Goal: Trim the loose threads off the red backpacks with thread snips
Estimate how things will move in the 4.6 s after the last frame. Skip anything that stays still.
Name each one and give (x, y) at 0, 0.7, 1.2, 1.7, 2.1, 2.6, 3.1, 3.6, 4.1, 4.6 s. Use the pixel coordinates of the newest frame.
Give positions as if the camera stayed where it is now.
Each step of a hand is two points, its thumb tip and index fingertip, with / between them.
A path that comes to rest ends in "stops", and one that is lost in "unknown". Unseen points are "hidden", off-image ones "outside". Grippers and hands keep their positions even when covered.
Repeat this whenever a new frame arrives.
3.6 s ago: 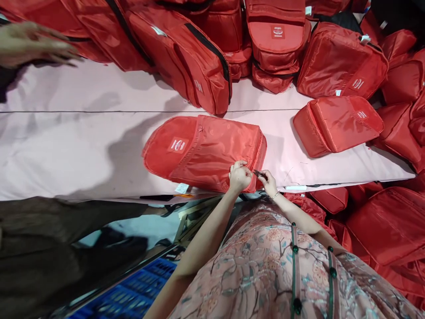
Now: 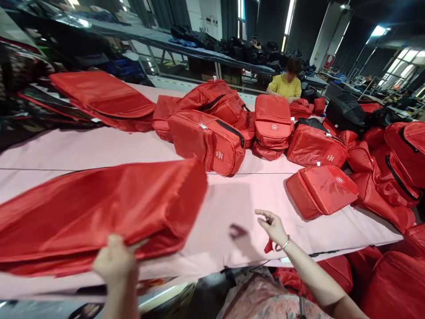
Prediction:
red backpack: (321, 190) (323, 189) (283, 217) (272, 204) (278, 203) stops
thread snips: (268, 220) (273, 240) (276, 253) (293, 244) (281, 246) (274, 241) (274, 240) (274, 240) (280, 243) (275, 239)
right hand: (261, 220)/(257, 213) (311, 203)/(313, 203) (282, 252)/(270, 244) (289, 243)/(291, 241) (279, 251)/(281, 248) (273, 244)/(275, 242) (273, 241)/(275, 242) (273, 240)/(276, 242) (279, 243)/(283, 248) (273, 241)/(278, 243)

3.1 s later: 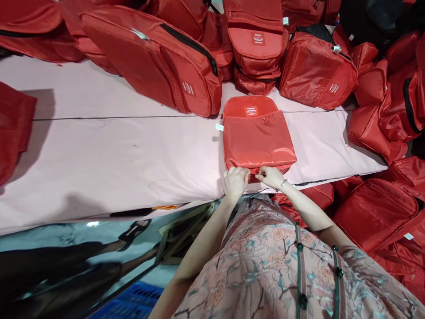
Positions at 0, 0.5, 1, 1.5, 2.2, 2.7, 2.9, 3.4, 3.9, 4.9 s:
red backpack: (257, 137) (257, 138) (255, 138) (254, 137) (252, 140) (234, 156) (225, 166) (226, 149) (230, 148) (232, 142)
thread snips: (258, 175) (258, 174) (263, 177) (259, 174) (272, 169) (262, 180) (262, 180) (260, 180) (258, 179) (260, 182)
left hand: (250, 172)/(250, 172) (249, 172)/(249, 172) (253, 179)/(253, 181) (251, 180)/(251, 182) (250, 178)/(251, 176) (250, 186)/(251, 185) (247, 190)/(248, 189) (247, 183)/(248, 183) (248, 182)/(250, 184) (244, 182)/(247, 183)
right hand: (257, 176)/(260, 177) (257, 175)/(261, 176) (261, 177)/(267, 181) (256, 175)/(262, 177) (272, 171)/(270, 169) (256, 183)/(260, 177) unknown

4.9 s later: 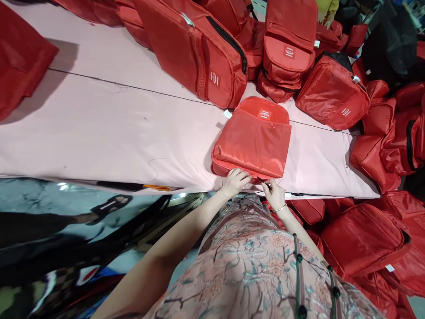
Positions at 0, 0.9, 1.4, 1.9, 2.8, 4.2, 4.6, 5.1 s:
thread snips: (265, 183) (278, 190) (270, 184) (272, 186) (263, 186) (266, 184) (287, 185) (296, 181)
left hand: (249, 180)/(251, 181) (263, 178)/(264, 179) (257, 173)/(256, 175) (249, 182)/(249, 187) (251, 175)/(252, 177) (246, 180)/(248, 175) (256, 171)/(254, 172) (259, 167)/(259, 170)
right hand: (264, 183)/(265, 184) (278, 191)/(278, 191) (266, 184)/(268, 184) (269, 183)/(269, 186) (260, 186)/(262, 186) (262, 184)/(262, 185) (290, 187)/(284, 187) (301, 183)/(293, 182)

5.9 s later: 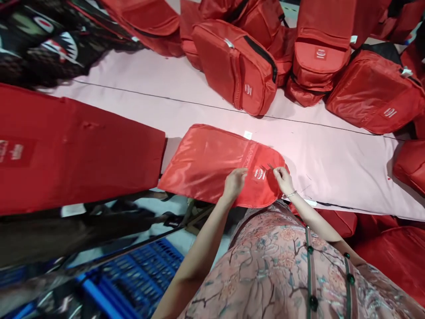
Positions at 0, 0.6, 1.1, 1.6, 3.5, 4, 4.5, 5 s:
red backpack: (222, 167) (222, 168) (221, 169) (220, 170) (225, 172) (234, 160) (237, 156) (236, 157)
thread snips: (274, 169) (260, 176) (258, 176) (258, 178) (277, 151) (274, 178) (272, 181) (273, 182)
left hand: (244, 175)/(247, 171) (247, 182)/(249, 176) (245, 184)/(245, 178) (250, 182)/(247, 177) (201, 206)/(208, 208) (219, 168)/(215, 162) (264, 183)/(267, 182) (261, 183)/(265, 183)
right hand: (275, 170)/(274, 173) (263, 179)/(263, 174) (259, 178)/(259, 177) (259, 167)/(262, 178) (273, 150)/(275, 149) (272, 176)/(273, 181) (271, 181)/(272, 183) (275, 183)/(275, 182)

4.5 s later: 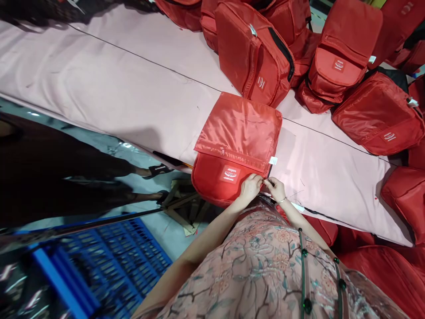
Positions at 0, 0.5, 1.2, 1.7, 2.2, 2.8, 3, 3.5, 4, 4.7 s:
red backpack: (237, 149) (236, 149) (234, 152) (228, 157) (234, 155) (242, 154) (241, 154) (241, 149) (229, 149) (223, 145)
thread snips: (267, 181) (268, 182) (286, 181) (285, 171) (269, 164) (278, 163) (280, 161) (284, 164) (296, 171) (280, 166)
left hand: (259, 181)/(262, 181) (256, 180)/(260, 181) (250, 190)/(253, 175) (213, 184)/(205, 167) (226, 186)/(219, 172) (242, 191)/(233, 175) (245, 193)/(235, 175) (233, 185)/(235, 181) (224, 196)/(226, 195) (222, 197)/(223, 198)
right hand: (266, 180)/(266, 183) (269, 183)/(270, 182) (286, 183)/(285, 184) (285, 173)/(284, 175) (260, 167)/(264, 163) (270, 163)/(271, 164) (273, 162)/(273, 164) (279, 164)/(274, 166) (287, 169)/(282, 172) (273, 167)/(274, 170)

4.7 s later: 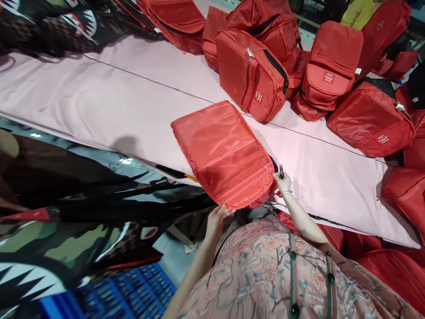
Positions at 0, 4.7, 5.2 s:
red backpack: (226, 155) (223, 174) (245, 154)
thread snips: (281, 172) (265, 183) (263, 163)
right hand: (274, 173)/(275, 176) (254, 186)/(258, 187) (268, 165)/(263, 152)

